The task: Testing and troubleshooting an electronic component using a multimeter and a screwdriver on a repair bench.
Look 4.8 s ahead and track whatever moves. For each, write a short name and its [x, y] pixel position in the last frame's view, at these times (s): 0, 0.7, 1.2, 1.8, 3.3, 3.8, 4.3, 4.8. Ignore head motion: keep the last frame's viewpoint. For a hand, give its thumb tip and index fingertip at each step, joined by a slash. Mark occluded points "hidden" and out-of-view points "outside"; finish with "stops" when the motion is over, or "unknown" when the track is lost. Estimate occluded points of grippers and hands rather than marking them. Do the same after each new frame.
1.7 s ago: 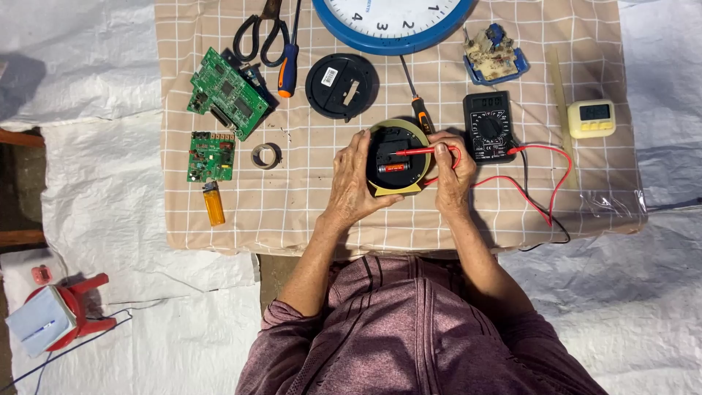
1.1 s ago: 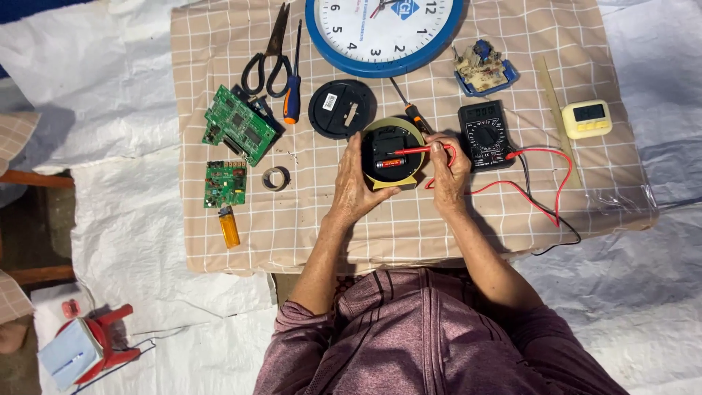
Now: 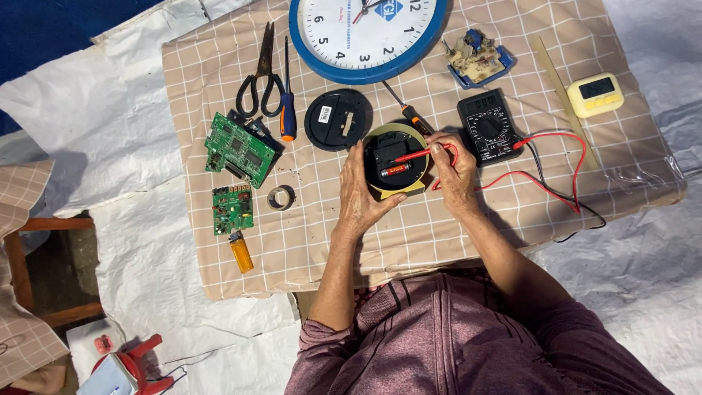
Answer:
red multimeter probe: [415, 156] [420, 150] [429, 141] [449, 162] [448, 192] stops
orange and black screwdriver: [412, 115] [412, 115] [412, 115] [412, 115] [412, 115] [413, 114] [444, 86] [408, 123]
left hand: [407, 201]/[360, 142] [404, 197]/[360, 141] [366, 172]/[359, 149] stops
right hand: [436, 142]/[431, 148] [442, 139]/[434, 145] [457, 138]/[449, 137] [457, 169]/[460, 164] [406, 158]/[401, 151] [420, 134]/[438, 127] [458, 82]/[471, 69] [420, 111]/[419, 97]

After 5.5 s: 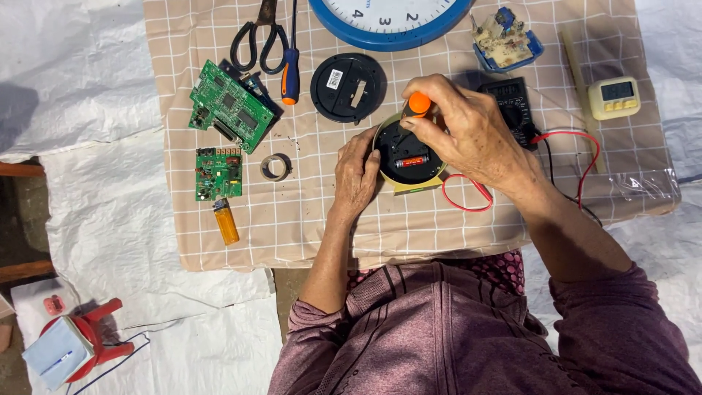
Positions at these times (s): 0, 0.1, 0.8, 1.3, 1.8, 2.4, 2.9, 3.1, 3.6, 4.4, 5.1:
orange and black screwdriver: [414, 110] [414, 110] [407, 111] [401, 117] [398, 117] [394, 112] [400, 110] [400, 111] [399, 114] [399, 123] [401, 123]
left hand: [375, 150]/[379, 128] [375, 149]/[379, 127] [374, 151]/[377, 129] [357, 141]/[364, 118] [395, 130]/[402, 115] [391, 129]/[404, 114] [399, 169]/[363, 117] [409, 186]/[370, 132] stops
right hand: [408, 114]/[404, 89] [408, 114]/[404, 89] [400, 121]/[398, 94] [416, 123]/[387, 102] [387, 134]/[383, 91] [383, 109]/[403, 104] [387, 120]/[414, 95] [394, 113]/[416, 100] [396, 125]/[395, 109] [402, 110]/[396, 99] [426, 114]/[373, 101]

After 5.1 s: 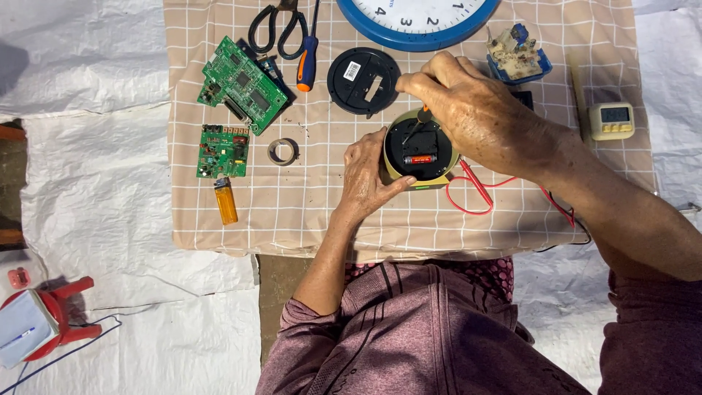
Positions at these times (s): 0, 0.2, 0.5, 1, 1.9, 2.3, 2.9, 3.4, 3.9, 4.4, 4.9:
orange and black screwdriver: [423, 115] [418, 125] [422, 118] [423, 108] [418, 89] [412, 103] [418, 95] [416, 102] [415, 88] [415, 109] [408, 94]
left hand: [414, 179]/[388, 127] [414, 179]/[387, 127] [386, 152]/[377, 120] [415, 126]/[424, 110] [419, 120]/[428, 109] [417, 119]/[428, 105] [425, 121]/[438, 122] [419, 125]/[425, 126] [415, 123]/[430, 109] [419, 120]/[427, 110] [415, 121]/[415, 123]
right hand: [448, 109]/[399, 90] [415, 112]/[396, 91] [441, 113]/[384, 89] [409, 123]/[384, 90] [395, 98]/[435, 74] [409, 93]/[421, 79] [400, 97]/[434, 78] [415, 108]/[394, 74] [394, 96]/[428, 69] [410, 100]/[401, 67] [403, 106]/[412, 61]

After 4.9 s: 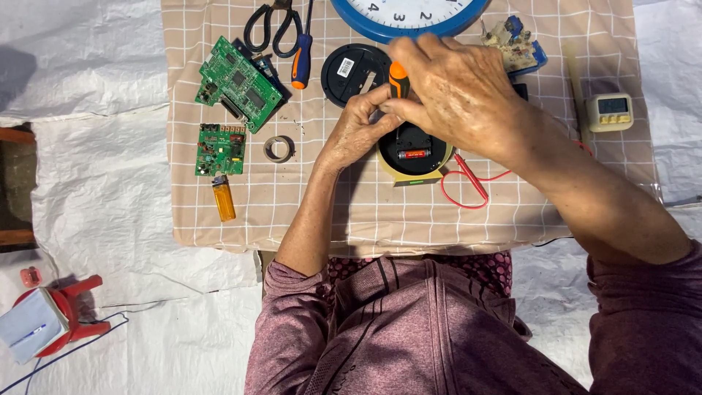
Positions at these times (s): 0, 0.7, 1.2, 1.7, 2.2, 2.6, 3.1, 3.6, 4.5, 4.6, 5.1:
orange and black screwdriver: [398, 86] [405, 93] [413, 107] [438, 85] [519, 95] [506, 109] [443, 94] [430, 93] [429, 92] [434, 92] [498, 120]
left hand: [406, 113]/[406, 115] [408, 120]/[422, 107] [408, 113]/[419, 107] [388, 108]/[397, 100] [380, 136]/[389, 129] [376, 140]/[374, 128] [397, 166]/[380, 130] [396, 167]/[380, 131] [386, 159]/[375, 128] [381, 153]/[377, 126] [389, 133]/[398, 125]
right hand: [394, 98]/[400, 53] [397, 108]/[394, 60] [399, 92]/[404, 56] [446, 63]/[431, 33] [549, 102]/[546, 98] [528, 95]/[540, 87] [436, 94]/[449, 83] [421, 95]/[435, 82] [421, 92]/[434, 80] [423, 92]/[438, 79] [508, 107]/[522, 99]

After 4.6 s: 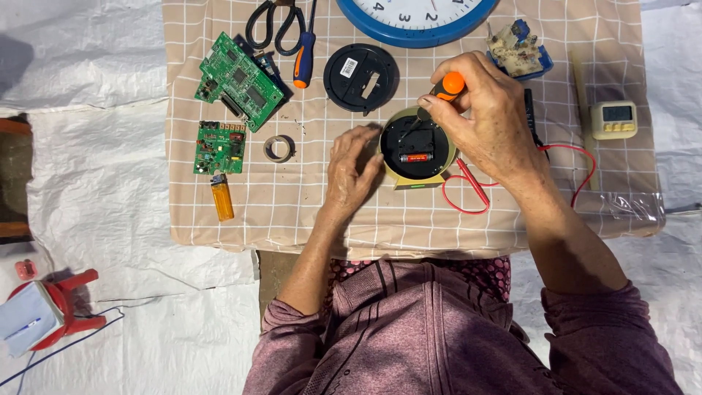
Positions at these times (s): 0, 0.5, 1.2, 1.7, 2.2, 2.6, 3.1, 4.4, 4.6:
orange and black screwdriver: [437, 98] [501, 128] [476, 208] [476, 215] [478, 217] [477, 220] [497, 201] [426, 97] [426, 96]
left hand: [381, 157]/[378, 129] [389, 135]/[399, 128] [397, 132]/[398, 137] [400, 137]/[399, 139] [396, 138]/[396, 139] [396, 134]/[395, 137] [388, 129]/[391, 128] [412, 172]/[382, 121] [412, 173]/[381, 122]
right hand: [426, 97]/[442, 85] [512, 115]/[526, 108] [496, 191]/[478, 189] [496, 194]/[476, 194] [498, 197]/[478, 196] [496, 198]/[476, 198] [528, 180]/[503, 177] [416, 102]/[425, 90] [414, 103]/[423, 90]

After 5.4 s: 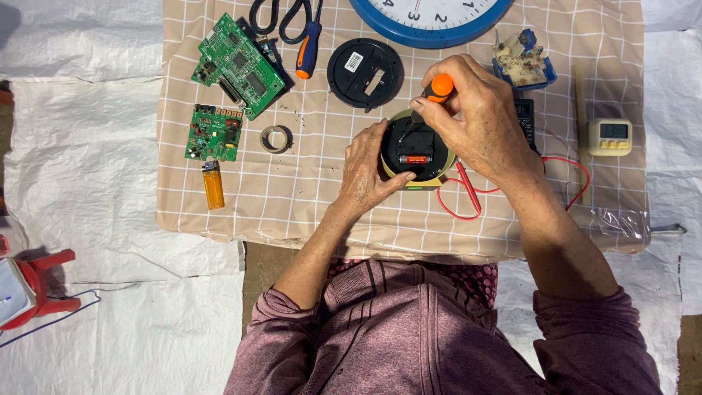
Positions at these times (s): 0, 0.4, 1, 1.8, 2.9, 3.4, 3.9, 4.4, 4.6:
orange and black screwdriver: [432, 97] [430, 95] [423, 97] [415, 94] [413, 98] [410, 87] [411, 103] [411, 91] [414, 103]
left hand: [413, 175]/[386, 121] [413, 175]/[386, 121] [412, 171]/[387, 117] [418, 116]/[420, 109] [421, 116]/[426, 115] [416, 117]/[420, 117] [418, 115]/[432, 112] [414, 114]/[400, 122] [417, 115]/[414, 124]
right hand: [420, 103]/[433, 91] [415, 103]/[428, 88] [441, 108]/[409, 70] [408, 78]/[449, 75] [429, 90]/[417, 77] [379, 102]/[426, 62] [416, 80]/[423, 75] [406, 114]/[398, 55] [406, 82]/[436, 70]

